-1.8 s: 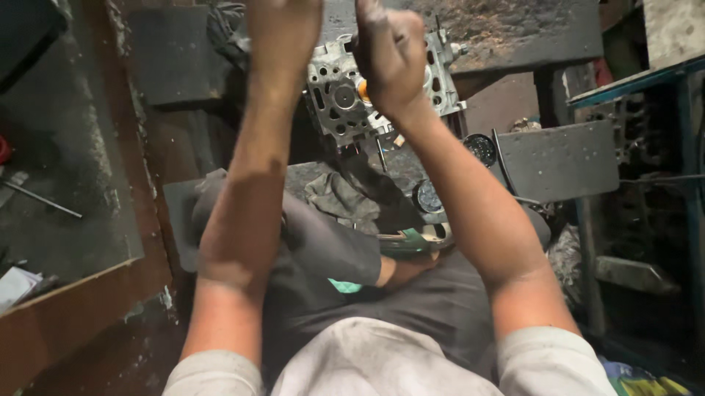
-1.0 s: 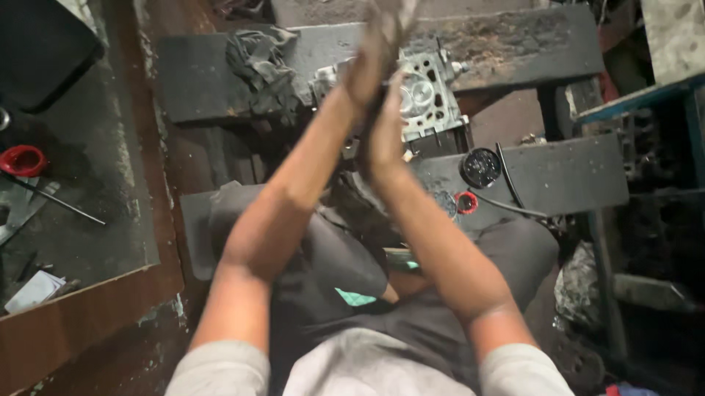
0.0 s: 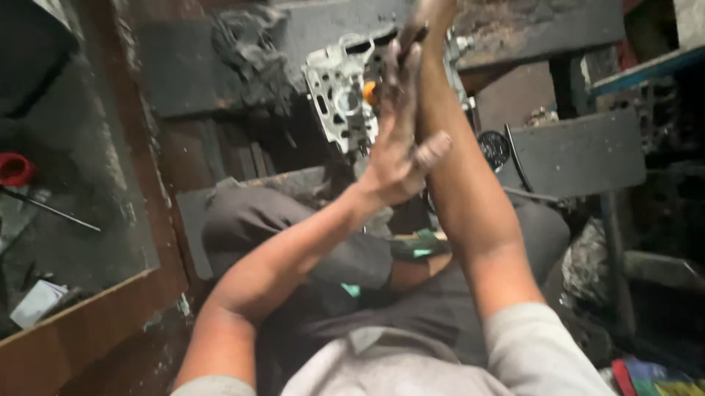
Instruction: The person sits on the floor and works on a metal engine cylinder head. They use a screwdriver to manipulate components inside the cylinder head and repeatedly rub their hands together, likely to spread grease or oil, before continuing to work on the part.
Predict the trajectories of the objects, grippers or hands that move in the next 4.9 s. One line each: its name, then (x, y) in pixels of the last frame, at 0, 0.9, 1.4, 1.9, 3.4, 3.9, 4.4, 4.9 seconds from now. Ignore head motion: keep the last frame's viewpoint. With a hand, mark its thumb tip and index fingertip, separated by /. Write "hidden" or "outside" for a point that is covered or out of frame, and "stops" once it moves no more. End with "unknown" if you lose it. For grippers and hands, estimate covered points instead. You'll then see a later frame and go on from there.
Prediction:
dark valve lapping stick with orange suction cup: (383, 79) (374, 90) (380, 59) (394, 69) hidden hidden hidden hidden
left hand: (389, 90)/(386, 38) (422, 112)/(398, 45) (401, 62)/outside (374, 85)/(347, 42) (395, 61)/(380, 60) unknown
right hand: (429, 9)/outside outside (393, 51)/(374, 45) outside (443, 239)/(444, 197) (446, 237)/(444, 197) (431, 184)/(432, 126) (387, 154)/(389, 87)

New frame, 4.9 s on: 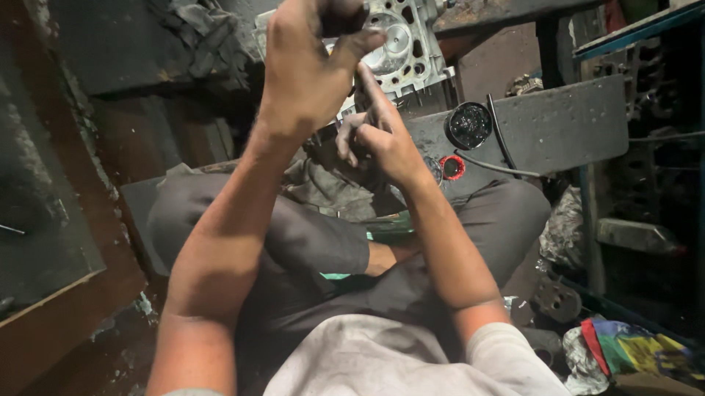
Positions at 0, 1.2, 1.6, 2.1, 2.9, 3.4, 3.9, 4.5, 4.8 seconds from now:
dark valve lapping stick with orange suction cup: hidden hidden hidden hidden hidden (363, 54) (357, 49) (359, 27) (360, 16)
left hand: (377, 30)/(356, 6) (377, 17)/(367, 2) (369, 10)/outside (382, 26)/(361, 11) (367, 26)/(354, 11) (375, 42)/(363, 30) (347, 33)/(341, 28) (358, 23)/(345, 15) (385, 23)/outside
right hand: (360, 135)/(362, 58) (362, 128)/(362, 49) (366, 134)/(371, 43) (365, 130)/(365, 54) (471, 147)/(471, 86) (471, 200)/(452, 166) (470, 201)/(452, 166) (469, 193)/(454, 157) (458, 163)/(445, 119)

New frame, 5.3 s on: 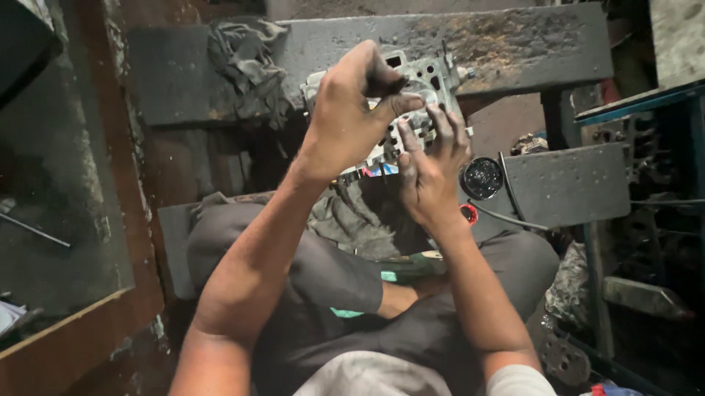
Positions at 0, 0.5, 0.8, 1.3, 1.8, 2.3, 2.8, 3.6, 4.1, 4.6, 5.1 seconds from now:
dark valve lapping stick with orange suction cup: (388, 88) (385, 95) (400, 94) (397, 89) (397, 94) (392, 94) (406, 98) (379, 107) (411, 105) (381, 108) (414, 109)
left hand: (417, 99)/(391, 78) (425, 94)/(413, 74) (435, 98)/(410, 77) (427, 93)/(397, 78) (426, 96)/(412, 78) (414, 98)/(401, 85) (423, 99)/(423, 82) outside (429, 71)/outside (442, 132)/(413, 59) (464, 186)/(433, 108)
right hand: (405, 153)/(401, 122) (394, 155)/(388, 130) (390, 154)/(388, 131) (387, 172)/(411, 126) (378, 165)/(405, 121) (355, 243)/(366, 214) (360, 244)/(365, 222) (411, 89)/(380, 70) (436, 86)/(412, 65) (478, 18)/(459, 10) (475, 26)/(453, 11)

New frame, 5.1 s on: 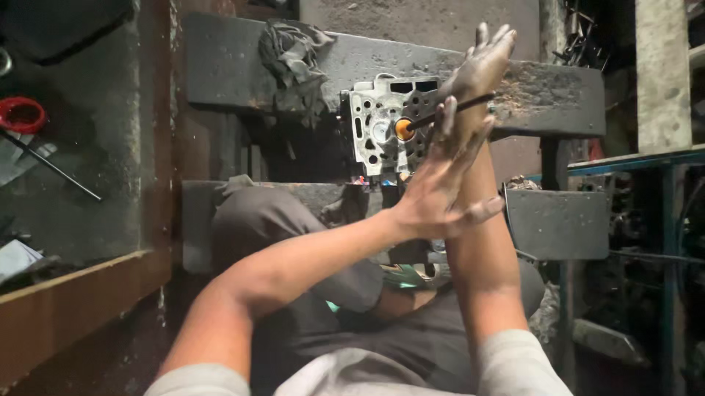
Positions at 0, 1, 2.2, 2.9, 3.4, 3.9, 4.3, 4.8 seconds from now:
dark valve lapping stick with orange suction cup: (434, 117) (424, 114) (417, 120) (400, 121) (402, 123) (420, 119) (439, 123) (412, 123)
left hand: (479, 186)/(464, 112) (411, 29)/outside (475, 175)/(460, 110) (451, 77)/(435, 17) (456, 91)/(442, 42) (307, 23)/outside (292, 4)/outside (288, 5)/(304, 4)
right hand: (492, 53)/(471, 38) (425, 111)/(411, 86) (484, 51)/(469, 35) (461, 77)/(460, 59) (464, 96)/(443, 80) (432, 103)/(432, 79) (460, 106)/(449, 98) (448, 112)/(441, 107)

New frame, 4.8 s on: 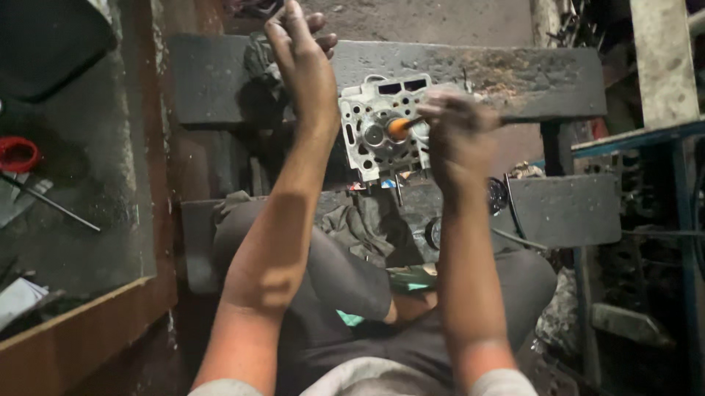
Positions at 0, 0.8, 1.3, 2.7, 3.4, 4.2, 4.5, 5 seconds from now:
dark valve lapping stick with orange suction cup: (416, 121) (414, 108) (423, 112) (446, 105) (424, 101) (416, 95) (424, 100) (413, 102)
left hand: (288, 12)/(304, 9) (305, 15)/(319, 16) (310, 13)/(327, 17) (316, 17)/(332, 20) unknown
right hand: (453, 108)/(446, 103) (434, 95)/(433, 88) (427, 96)/(441, 88) (469, 97)/(467, 88) (453, 105)/(450, 104) (440, 80)/(439, 70) (434, 87)/(449, 77) (438, 98)/(433, 94)

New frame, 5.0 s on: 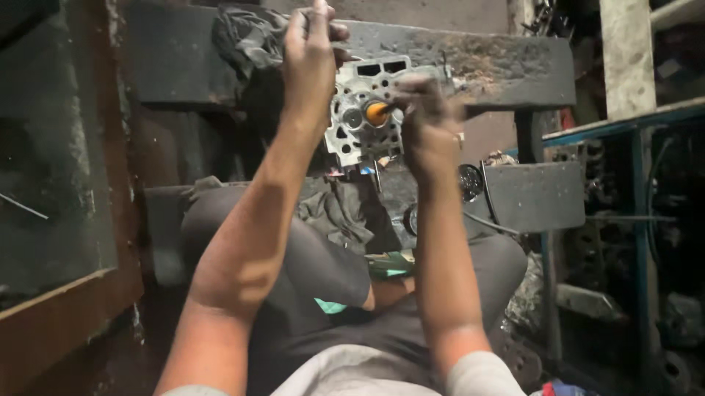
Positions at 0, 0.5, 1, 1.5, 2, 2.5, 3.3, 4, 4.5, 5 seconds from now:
dark valve lapping stick with orange suction cup: (397, 106) (404, 108) (400, 117) (426, 105) (441, 115) (429, 98) (416, 112) (405, 120) (400, 117) (402, 114)
left hand: (318, 11)/(334, 26) (319, 10)/(336, 25) (315, 10)/(333, 24) (315, 5)/(334, 17) (432, 120)/(456, 101) (441, 108)/(431, 92) (363, 67)/(363, 29) (334, 60)/(328, 42) (337, 52)/(334, 42) (336, 44)/(329, 36)
right hand: (421, 103)/(416, 98) (429, 101)/(430, 83) (420, 100)/(424, 95) (416, 101)/(411, 94) (393, 188)/(408, 185) (374, 248)/(371, 239) (418, 104)/(421, 90) (416, 108)/(430, 105) (409, 114)/(407, 107) (435, 107)/(432, 96)

